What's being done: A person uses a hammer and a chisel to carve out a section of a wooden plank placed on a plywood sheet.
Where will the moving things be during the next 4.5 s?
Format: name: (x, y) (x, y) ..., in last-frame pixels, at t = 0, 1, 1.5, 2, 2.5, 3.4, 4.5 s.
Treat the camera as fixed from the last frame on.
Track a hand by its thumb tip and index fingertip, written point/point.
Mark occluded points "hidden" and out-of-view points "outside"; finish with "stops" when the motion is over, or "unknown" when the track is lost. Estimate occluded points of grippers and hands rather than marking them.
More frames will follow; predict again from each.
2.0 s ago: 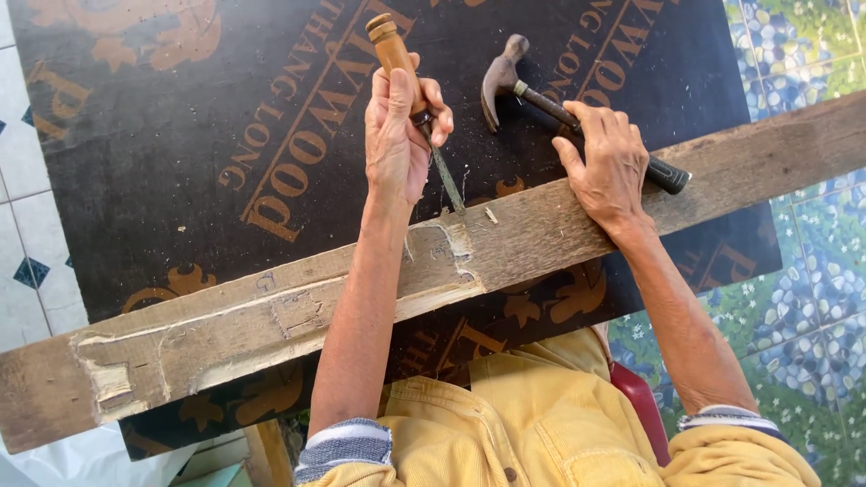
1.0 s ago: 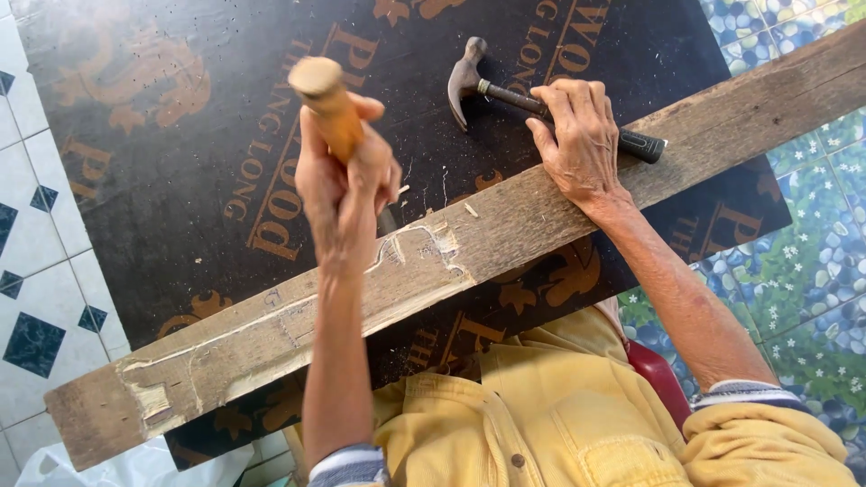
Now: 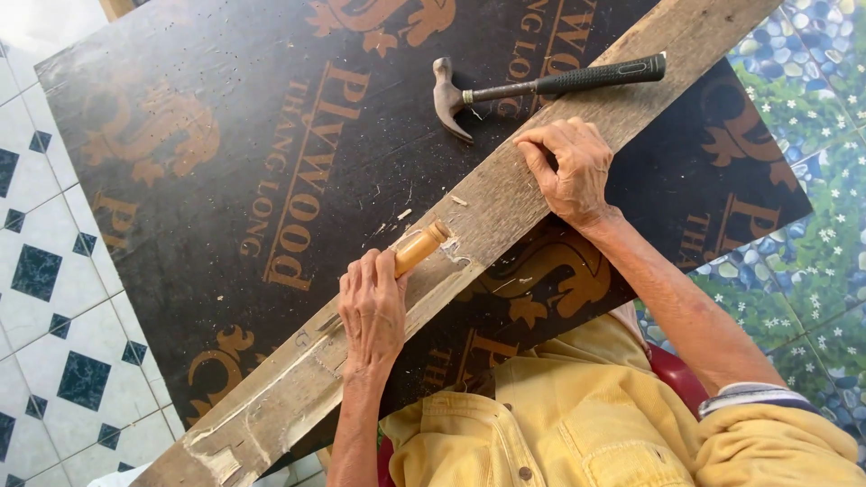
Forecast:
wooden-handled chisel: (386, 273) (326, 309) (292, 329) (297, 334) (323, 375) (412, 195) (477, 212)
claw hammer with black grip: (544, 85) (549, 84) (595, 160) (578, 146) (558, 154) (542, 180) (578, 201)
long carved wooden plank: (490, 210) (492, 207) (494, 209) (498, 196) (482, 215) (469, 204) (464, 207)
left hand: (405, 271)/(394, 263) (348, 301)/(331, 295) (317, 315)/(300, 315) (326, 315)/(304, 323) (344, 361)/(328, 360) (423, 196)/(415, 161) (490, 229)/(502, 200)
right hand: (516, 142)/(518, 139) (516, 94)/(523, 85) (573, 190)/(596, 180) (569, 188)/(587, 158) (555, 196)/(564, 168) (532, 188)/(533, 199) (578, 200)/(560, 199)

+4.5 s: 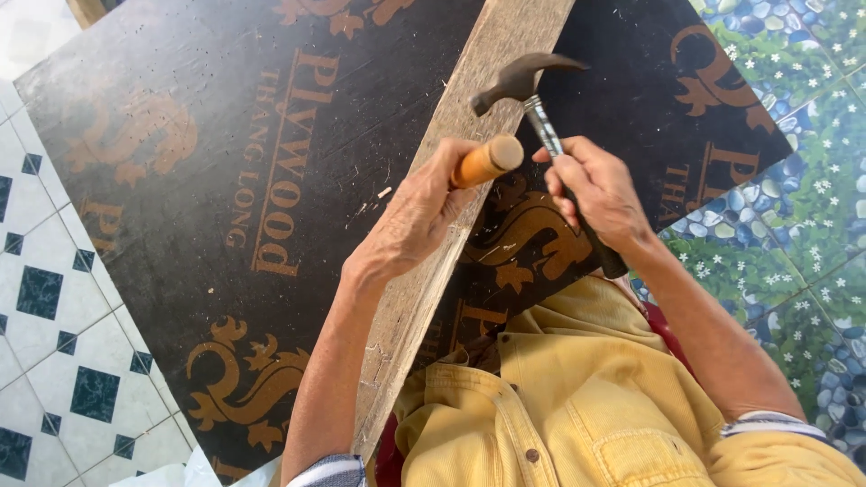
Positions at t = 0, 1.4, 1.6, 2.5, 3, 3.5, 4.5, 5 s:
wooden-handled chisel: (457, 176) (456, 218) (466, 215) (489, 237) (493, 248) (468, 205) (475, 217) (468, 207)
claw hammer with black grip: (558, 160) (609, 226) (617, 233) (670, 309) (569, 219) (589, 213) (640, 249) (657, 266)
long carved wooden plank: (444, 183) (444, 183) (444, 183) (444, 183) (444, 183) (424, 164) (414, 164) (414, 164)
left hand: (472, 192)/(481, 162) (483, 224)/(482, 220) (487, 217)/(492, 210) (511, 244)/(510, 238) (512, 256)/(515, 248) (488, 217)/(500, 194) (484, 222)/(502, 216) (477, 209)/(485, 205)
right hand: (559, 159)/(542, 161) (617, 250)/(609, 218) (627, 262)/(623, 223) (660, 314)/(646, 282) (552, 200)/(545, 180) (577, 202)/(561, 185) (633, 261)/(615, 246) (648, 281)/(637, 246)

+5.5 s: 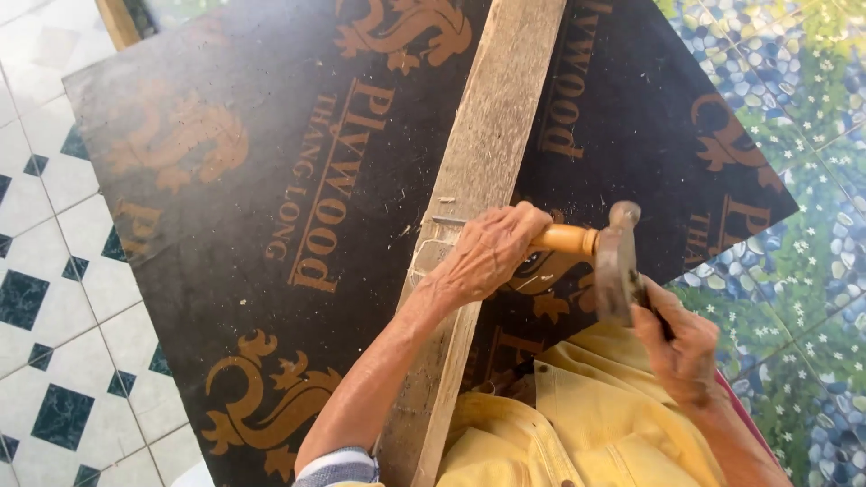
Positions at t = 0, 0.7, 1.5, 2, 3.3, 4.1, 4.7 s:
wooden-handled chisel: (518, 233) (528, 224) (521, 215) (520, 215) (522, 238) (519, 225) (498, 205)
claw hammer with black grip: (636, 287) (699, 294) (692, 263) (648, 263) (693, 281) (681, 273) (795, 229)
left hand: (535, 234)/(541, 231) (541, 222)/(543, 219) (536, 217)/(538, 205) (534, 212)/(537, 203) (527, 232)/(542, 234) (535, 227)/(537, 214) (521, 208)/(519, 196)
right hand: (645, 316)/(648, 280) (699, 308)/(690, 282) (673, 276)/(671, 247) (650, 271)/(655, 231) (682, 284)/(677, 254) (670, 282)/(667, 252) (719, 237)/(720, 195)

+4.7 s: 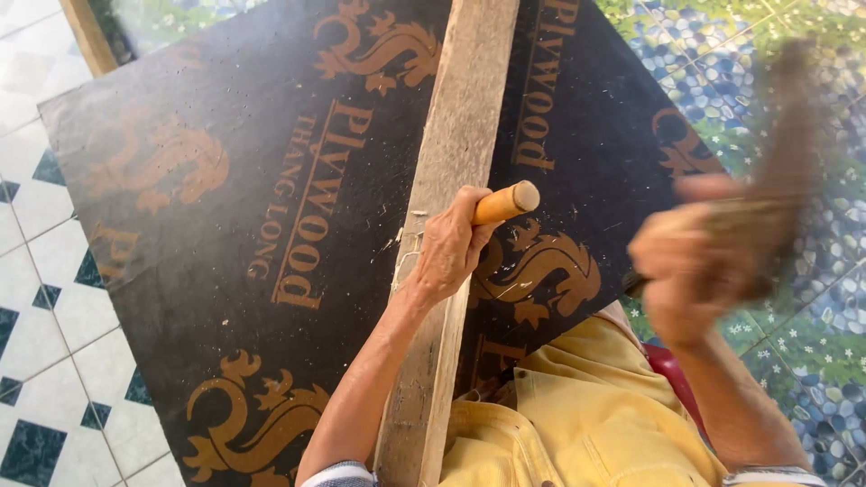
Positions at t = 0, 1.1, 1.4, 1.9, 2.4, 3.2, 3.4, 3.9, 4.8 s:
wooden-handled chisel: (471, 215) (430, 353) (460, 414) (403, 415) (344, 417) (347, 182) (354, 186) (356, 179) (345, 180)
claw hammer with black grip: (731, 223) (648, 201) (640, 204) (640, 204) (640, 204) (642, 211) (638, 205) (642, 206) (449, 96)
long carved wooden plank: (451, 200) (451, 200) (445, 218) (428, 209) (452, 221) stops
left hand: (492, 217)/(490, 205) (458, 347)/(450, 349) (470, 400)/(474, 382) (419, 403)/(425, 383) (360, 412)/(373, 390) (355, 159)/(328, 155) (365, 161)/(341, 161) (358, 156)/(344, 146) (321, 160)/(331, 144)
right hand: (669, 235)/(666, 196) (621, 195)/(625, 177) (460, 184)/(452, 155) (418, 164)/(408, 161) (455, 178)/(446, 173) (613, 204)/(602, 195) (643, 205)/(632, 197) (630, 215)/(634, 190) (442, 108)/(428, 90)

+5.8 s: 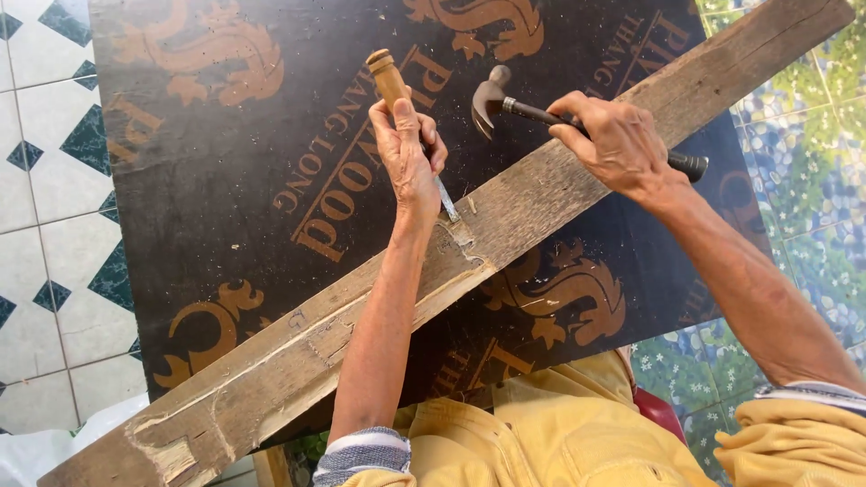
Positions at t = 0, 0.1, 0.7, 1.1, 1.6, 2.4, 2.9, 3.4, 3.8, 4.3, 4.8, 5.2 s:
wooden-handled chisel: (417, 135) (414, 138) (398, 152) (388, 149) (384, 147) (372, 142) (403, 131) (440, 140) (441, 153) (443, 155) stops
claw hammer with black grip: (579, 127) (588, 140) (598, 173) (599, 171) (599, 171) (599, 171) (606, 173) stops
left hand: (397, 104)/(410, 96) (393, 105)/(406, 99) (362, 119)/(380, 117) (346, 121)/(370, 102) (340, 119)/(363, 100) (331, 119)/(352, 100) (377, 102)/(392, 83) (450, 114)/(419, 98) (454, 122)/(410, 109) (436, 139)/(425, 114) (440, 143)/(431, 121) (438, 144)/(431, 124)
right hand: (554, 129)/(553, 115) (565, 142)/(563, 130) (572, 166)/(573, 149) (454, 233)/(453, 222) (458, 213)/(455, 217) (493, 178)/(486, 182) (564, 167)/(576, 132) (575, 161)/(575, 136) stops

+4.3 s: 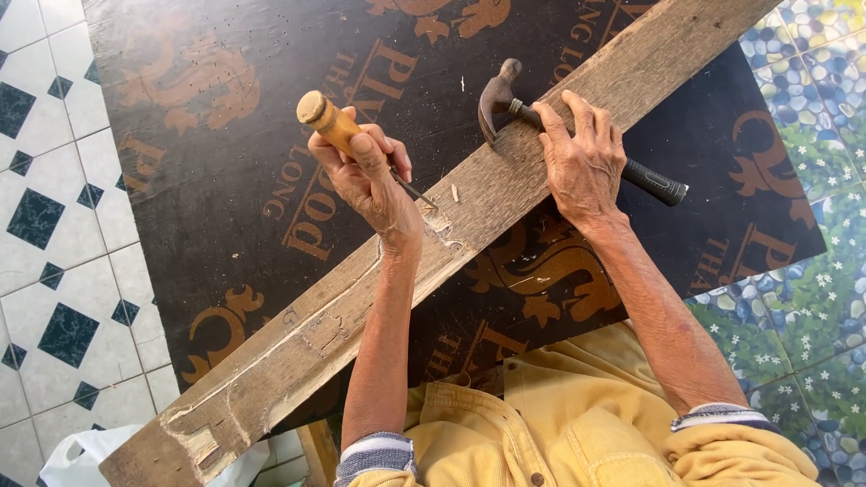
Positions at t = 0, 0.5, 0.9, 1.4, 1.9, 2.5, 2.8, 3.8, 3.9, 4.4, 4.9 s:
wooden-handled chisel: (371, 153) (371, 154) (369, 157) (366, 167) (400, 176) (421, 177) (420, 182) (436, 165) (442, 155) (448, 110) (389, 151)
claw hammer with black grip: (578, 142) (576, 141) (576, 142) (575, 143) (591, 142) (590, 83) (559, 114) (593, 152) (596, 163) (596, 152) (597, 154)
left hand: (355, 139)/(349, 116) (358, 143)/(355, 122) (354, 144)/(354, 125) (359, 149)/(354, 134) (423, 158)/(413, 147) (447, 162)/(434, 156) (446, 163)/(434, 158) (458, 154)/(447, 152) (467, 143)/(456, 142) (471, 90)/(461, 90) (395, 132)/(401, 124)
right hand: (544, 130)/(539, 106) (545, 130)/(540, 104) (545, 132)/(540, 103) (546, 130)/(542, 103) (554, 121)/(558, 110) (554, 84)/(510, 44) (556, 119)/(529, 90) (556, 149)/(552, 131) (555, 153)/(551, 136) (557, 142)/(557, 126) (554, 144)/(556, 128)

